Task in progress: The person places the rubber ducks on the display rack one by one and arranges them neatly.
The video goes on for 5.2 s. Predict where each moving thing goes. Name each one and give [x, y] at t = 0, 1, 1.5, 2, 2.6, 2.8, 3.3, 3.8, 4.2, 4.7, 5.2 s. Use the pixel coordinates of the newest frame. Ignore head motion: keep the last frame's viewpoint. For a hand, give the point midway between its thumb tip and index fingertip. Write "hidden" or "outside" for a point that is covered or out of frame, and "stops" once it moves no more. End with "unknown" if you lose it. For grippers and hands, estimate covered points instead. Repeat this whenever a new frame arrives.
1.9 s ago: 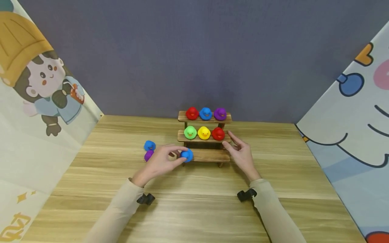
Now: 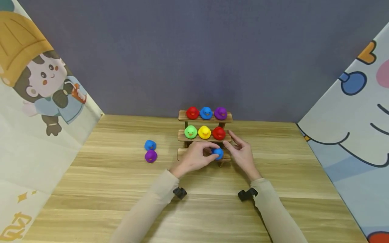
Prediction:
left hand: [221, 153] [222, 153] [210, 154] [190, 153] [170, 150] [166, 150] [154, 152] [150, 155] [151, 156] [152, 156] [156, 154]

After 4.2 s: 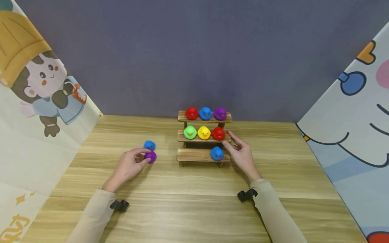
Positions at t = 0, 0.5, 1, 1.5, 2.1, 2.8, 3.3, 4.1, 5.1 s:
purple rubber duck: [150, 157] [151, 157] [156, 155] [164, 154] [180, 155] [195, 155] [200, 154] stops
left hand: [150, 157] [151, 157] [156, 155] [164, 155] [181, 156] [197, 155] [203, 154] [206, 154] [176, 151]

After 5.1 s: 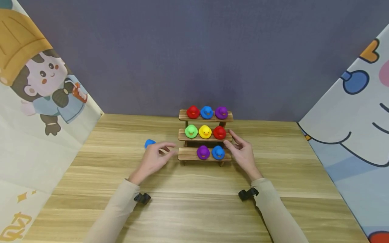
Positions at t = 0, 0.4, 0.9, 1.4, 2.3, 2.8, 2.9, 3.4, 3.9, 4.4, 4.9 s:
blue rubber duck: [150, 144] [150, 144] [150, 144] [151, 145] [151, 146] [152, 146] [153, 146] [156, 146] [164, 149] [172, 150] [180, 151]
left hand: [177, 150] [167, 150] [157, 148] [152, 146] [151, 145] [152, 144] [153, 144] [156, 145] [164, 148] [172, 150] [182, 152]

